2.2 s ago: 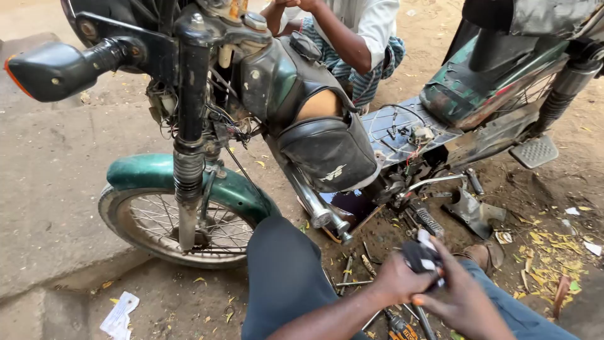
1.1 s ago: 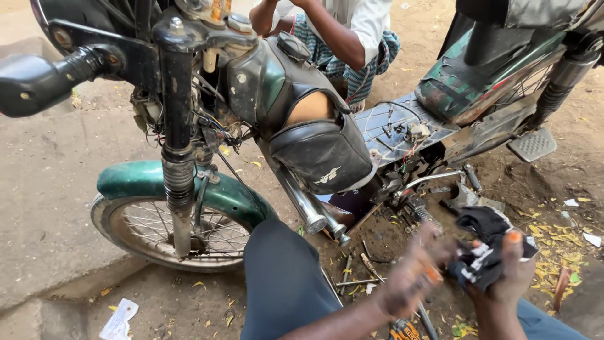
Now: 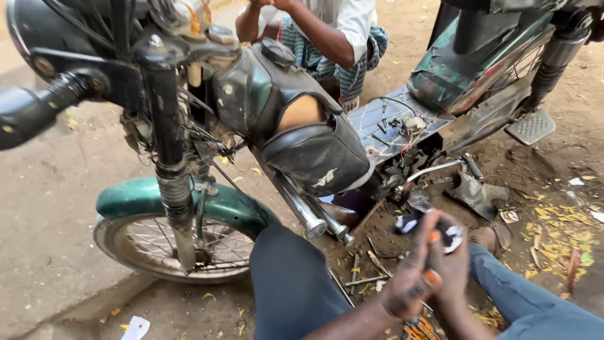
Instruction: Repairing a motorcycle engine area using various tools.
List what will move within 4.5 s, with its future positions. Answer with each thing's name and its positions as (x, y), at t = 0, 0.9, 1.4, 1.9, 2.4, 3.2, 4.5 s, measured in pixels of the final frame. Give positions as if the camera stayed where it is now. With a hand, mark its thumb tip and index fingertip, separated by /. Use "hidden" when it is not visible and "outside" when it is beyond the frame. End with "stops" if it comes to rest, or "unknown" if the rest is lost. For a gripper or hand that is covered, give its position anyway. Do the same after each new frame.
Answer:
black and white rag: (436, 231) (461, 259) (445, 261) (369, 217) (411, 247) (438, 242) (360, 290)
left hand: (434, 278)/(426, 211) (408, 264)/(424, 219) (401, 252)/(412, 207) (368, 211)/(374, 213) (421, 249)/(424, 246) (428, 252)/(423, 234) (383, 211)/(375, 194)
right hand: (438, 226)/(442, 217) (455, 241)/(446, 237) (441, 246)/(439, 238) (427, 299)/(389, 247) (383, 297)/(384, 266) (431, 228)/(429, 217) (358, 282)/(364, 273)

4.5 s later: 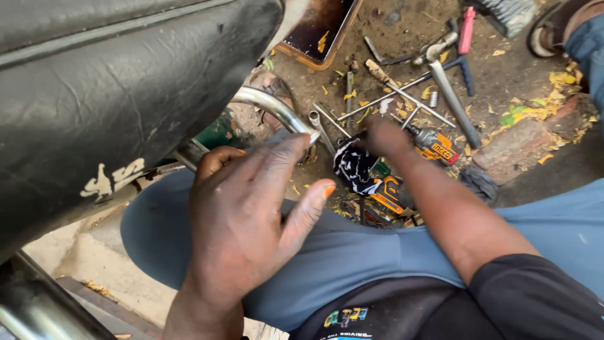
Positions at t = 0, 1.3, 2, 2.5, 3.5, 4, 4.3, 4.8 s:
black and white rag: (357, 166) (335, 200) stops
steel ball-peen hammer: (449, 93) (449, 93) (449, 93) (449, 93) (449, 93) (476, 95) (504, 65) (504, 65)
chrome T-handle socket wrench: (409, 119) (409, 119) (409, 119) (409, 119) (409, 119) (409, 119) (409, 119) (324, 162)
left hand: (329, 188)/(304, 135) (336, 188)/(308, 129) (328, 173)/(296, 115) (335, 182)/(315, 131) (336, 178)/(316, 130) (347, 170)/(326, 122) (348, 167)/(329, 113) (344, 162)/(326, 109)
right hand: (356, 145)/(364, 127) (339, 108)/(341, 107) (350, 181)/(338, 177) (362, 146)/(364, 132) (452, 93)/(453, 90) (453, 96)/(456, 82) (427, 94)/(433, 95) (327, 131)/(333, 126)

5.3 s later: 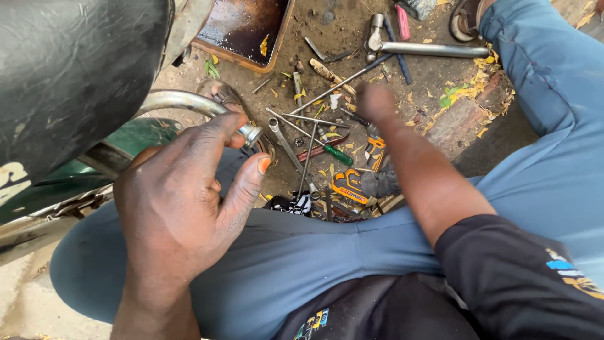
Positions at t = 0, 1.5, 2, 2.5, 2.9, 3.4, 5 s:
left hand: (266, 159)/(239, 117) (281, 147)/(255, 106) (287, 159)/(258, 113) (301, 153)/(279, 132) (310, 193)/(287, 164) (307, 212)/(285, 190) (304, 194)/(280, 187)
right hand: (361, 96)/(359, 96) (438, 8)/(448, 4) unknown

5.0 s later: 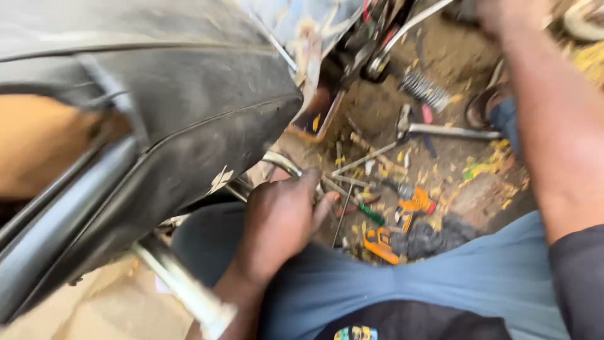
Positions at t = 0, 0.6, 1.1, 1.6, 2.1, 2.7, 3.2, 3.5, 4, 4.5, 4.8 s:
chrome kick-start lever: (422, 16) (413, 48) stops
left hand: (333, 200)/(313, 193) (331, 227)/(308, 203) (332, 232)/(317, 210) (308, 226)/(288, 196) (306, 236)/(283, 209) (304, 239)/(278, 225) (312, 234)/(290, 214) (311, 228)/(288, 207) (304, 229)/(281, 207) (302, 229)/(281, 209) (303, 228)/(279, 213)
right hand: (477, 4)/outside (502, 123)/(503, 105) (481, 141)/(485, 108) (463, 171)/(462, 140) (459, 159)/(458, 131) (460, 160)/(460, 135) (465, 146)/(465, 126) (466, 138)/(472, 116) (465, 147)/(465, 123) stops

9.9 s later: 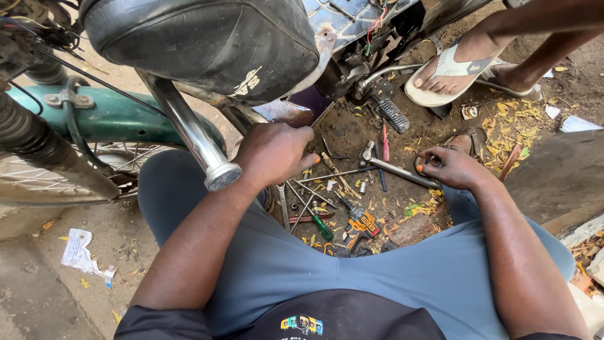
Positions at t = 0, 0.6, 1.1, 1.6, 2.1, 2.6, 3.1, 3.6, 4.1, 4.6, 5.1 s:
left hand: (316, 159)/(300, 146) (314, 159)/(299, 145) (316, 159)/(301, 145) (303, 153)/(290, 140) (299, 170)/(299, 148) (313, 172)/(300, 155) (315, 163)/(303, 146) (313, 161)/(303, 142) (310, 163)/(298, 146) stops
right hand: (419, 169)/(422, 156) (421, 168)/(424, 155) (422, 169)/(425, 156) (414, 174)/(410, 166) (395, 181)/(401, 167) (411, 178)/(416, 162) (419, 157)/(453, 113) (413, 160)/(443, 116) (411, 170)/(419, 146) (413, 171)/(418, 149) (414, 174)/(417, 152)

